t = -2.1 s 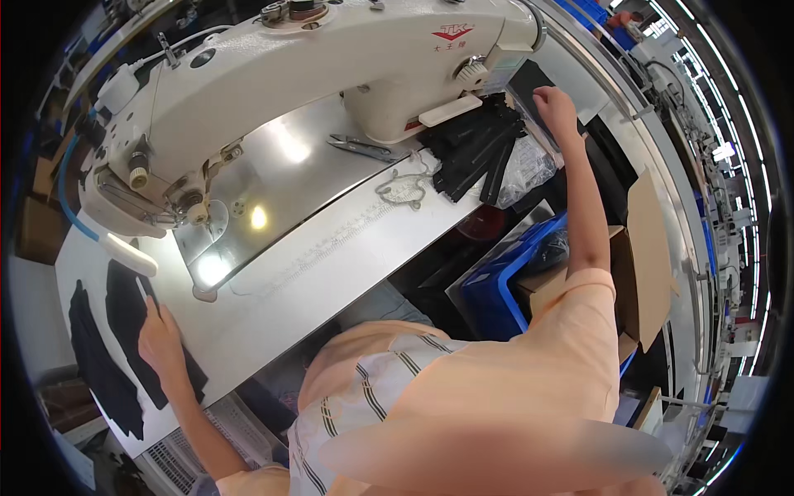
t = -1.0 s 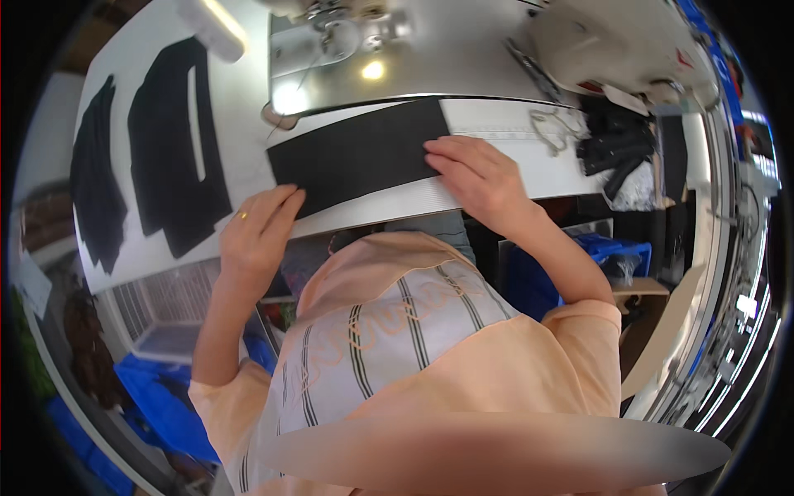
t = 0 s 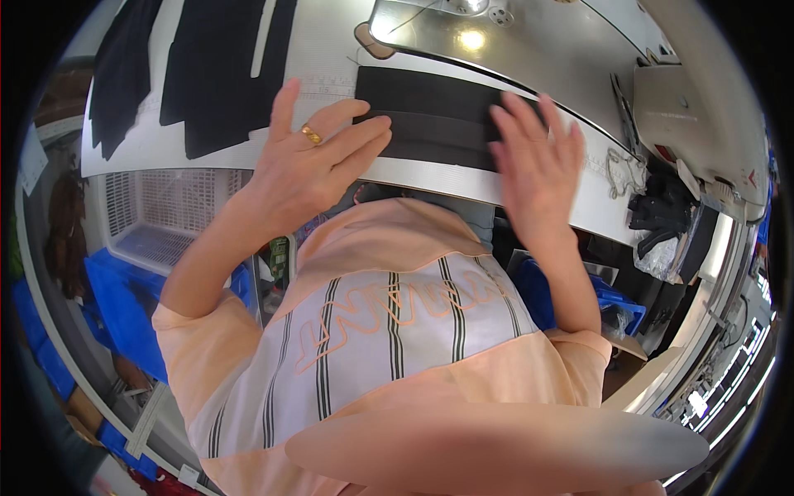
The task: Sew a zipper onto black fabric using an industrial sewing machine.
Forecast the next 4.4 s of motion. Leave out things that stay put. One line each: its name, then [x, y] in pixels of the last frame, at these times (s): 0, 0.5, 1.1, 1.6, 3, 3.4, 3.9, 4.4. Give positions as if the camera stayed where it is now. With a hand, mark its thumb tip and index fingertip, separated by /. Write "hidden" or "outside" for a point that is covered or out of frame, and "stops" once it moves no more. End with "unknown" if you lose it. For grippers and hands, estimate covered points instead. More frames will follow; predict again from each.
black rectangular fabric strip: [434, 117] [446, 130] [416, 122] [434, 115] [472, 142] stops
left hand: [358, 153]/[375, 134] [359, 179]/[362, 133] [384, 87]/[405, 45] [409, 84]/[429, 44] [423, 88]/[440, 59] [412, 67]/[436, 53] [412, 64]/[436, 53] [418, 68]/[430, 53]
right hand: [495, 143]/[497, 103] [502, 210]/[519, 167] [674, 237]/[677, 231] [676, 221]/[677, 212] [476, 89]/[470, 73] [471, 85]/[464, 67] [468, 86]/[465, 67] [462, 80]/[467, 43]

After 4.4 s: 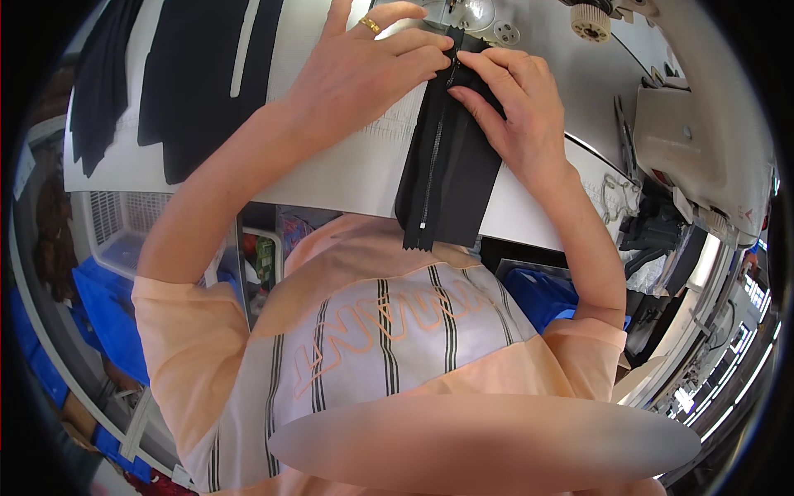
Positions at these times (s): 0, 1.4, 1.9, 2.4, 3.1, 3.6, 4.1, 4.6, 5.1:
black rectangular fabric strip: [464, 161] [484, 122] [488, 126] [479, 153] [470, 154] [478, 159] stops
black zipper: [435, 144] [445, 130] [450, 128] [446, 138] [441, 137] [456, 143] stops
left hand: [412, 83]/[425, 66] [434, 60]/[450, 44] [432, 57]/[450, 41] [443, 125]/[445, 48] [424, 112]/[448, 52] outside outside [422, 93]/[446, 71] [444, 16]/outside
right hand: [458, 97]/[466, 58] [427, 218]/[422, 205] [434, 223]/[434, 213] [462, 103]/[473, 69] [465, 109]/[468, 74] [476, 118]/[482, 86] stops

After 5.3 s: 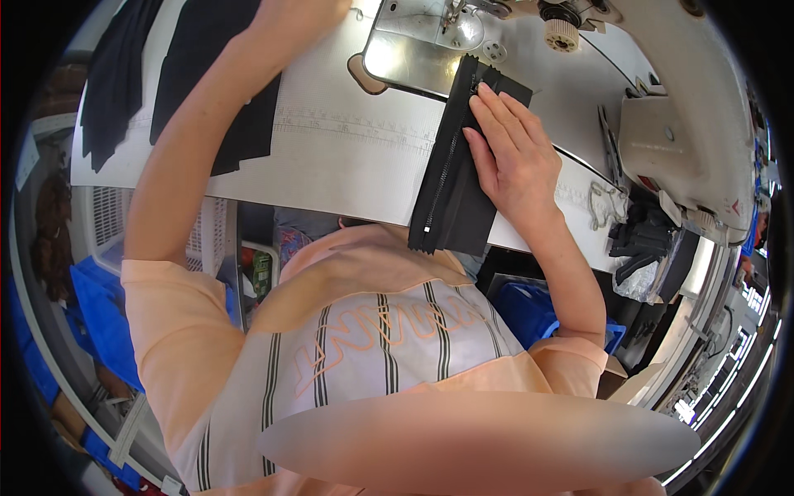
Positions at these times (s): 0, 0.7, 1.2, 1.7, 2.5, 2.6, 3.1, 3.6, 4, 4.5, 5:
black rectangular fabric strip: [469, 167] [470, 169] [470, 168] [471, 169] [473, 167] [473, 167] [468, 169] [511, 194] stops
black zipper: [448, 154] [448, 154] [450, 154] [453, 156] [456, 153] [455, 153] [449, 153] [497, 178] stops
black fabric panel with slot: [205, 50] [205, 50] [205, 50] [205, 50] [205, 50] [196, 78] [211, 59] [286, 111] [368, 161] [382, 169] [374, 155]
left hand: outside [426, 12]/[424, 11] outside [266, 152]/[267, 82] [235, 148]/[235, 116] [238, 141]/[242, 108] [214, 129]/[226, 85] [280, 206]/[305, 172] [357, 255]/[377, 231] [376, 292]/[404, 234] [439, 20]/[420, 8]
right hand: [470, 129]/[475, 101] [471, 130]/[477, 102] [472, 131]/[476, 101] [474, 130]/[476, 100] [476, 128]/[477, 99] [478, 127]/[478, 97] [473, 126]/[477, 100] [520, 156]/[528, 129] stops

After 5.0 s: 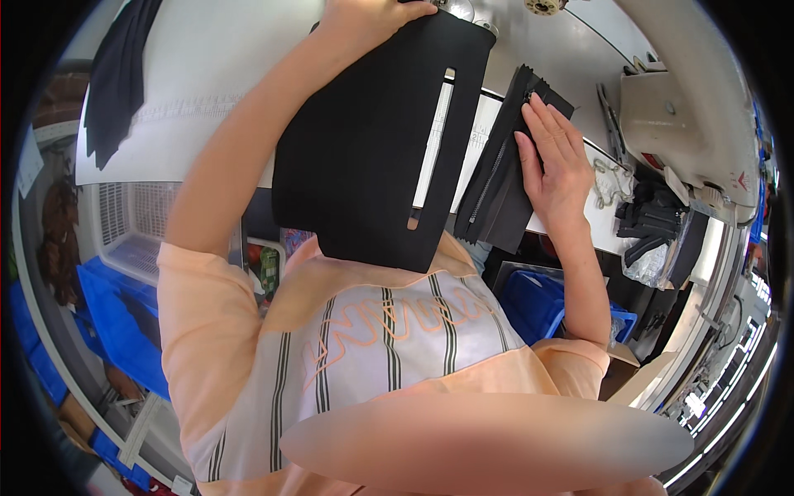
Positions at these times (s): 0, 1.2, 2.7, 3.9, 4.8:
black rectangular fabric strip: [512, 171] [502, 169] [467, 169] stops
black zipper: [498, 155] [483, 151] [428, 116] stops
black fabric panel with slot: [372, 139] [368, 105] [339, 124] hidden [365, 116]
left hand: [430, 5]/outside [380, 221]/[385, 164] [361, 216]/[378, 195] unknown
right hand: [522, 133]/[527, 107] [505, 127]/[510, 101] [470, 95]/[452, 61] [476, 93]/[457, 56] [464, 98]/[452, 60]

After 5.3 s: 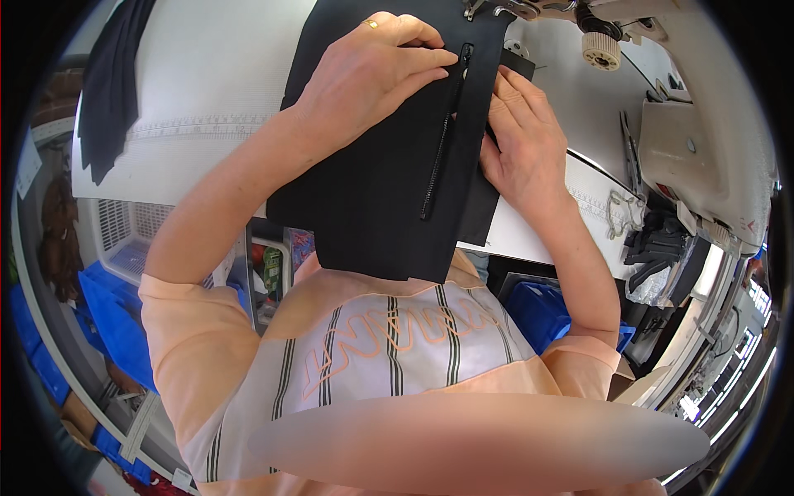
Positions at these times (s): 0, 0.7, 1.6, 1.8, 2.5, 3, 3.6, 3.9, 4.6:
black rectangular fabric strip: [480, 198] [483, 198] [482, 199] [482, 199] [481, 199] [482, 201] [482, 199] [481, 199] [489, 178]
black zipper: [444, 139] [442, 143] [442, 144] [442, 143] [443, 142] [441, 143] [443, 145] [444, 138] [451, 113]
black fabric panel with slot: [387, 149] [386, 165] [383, 168] [383, 167] [386, 156] [383, 161] [383, 166] [387, 155] [392, 132]
left hand: [433, 73]/[446, 54] [445, 88]/[451, 58] [447, 89]/[453, 61] [446, 90]/[451, 59] [443, 98]/[449, 71] [446, 101]/[451, 69] [444, 101]/[451, 64] [448, 103]/[455, 64] [449, 78]/[457, 41]
right hand: [481, 123]/[474, 84] [475, 116]/[471, 82] [477, 119]/[473, 75] [478, 120]/[472, 77] [472, 119]/[470, 83] [472, 114]/[470, 80] [472, 122]/[475, 72] [464, 124]/[473, 79] [470, 104]/[482, 59]

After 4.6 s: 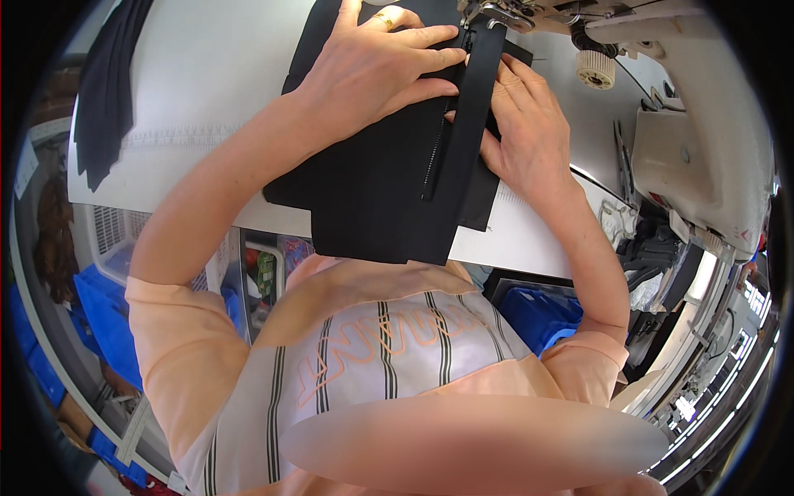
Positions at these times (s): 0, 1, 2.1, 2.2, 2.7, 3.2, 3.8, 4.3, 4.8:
black rectangular fabric strip: [481, 188] [495, 143] [495, 146] stops
right hand: [463, 115]/[476, 69] [765, 241]/[761, 235] [758, 248]/[753, 237] [758, 250]/[753, 238] [752, 256]/[763, 251] [462, 73]/[484, 26] [476, 82]/[487, 53] [475, 81]/[482, 54] [481, 76]/[480, 48]

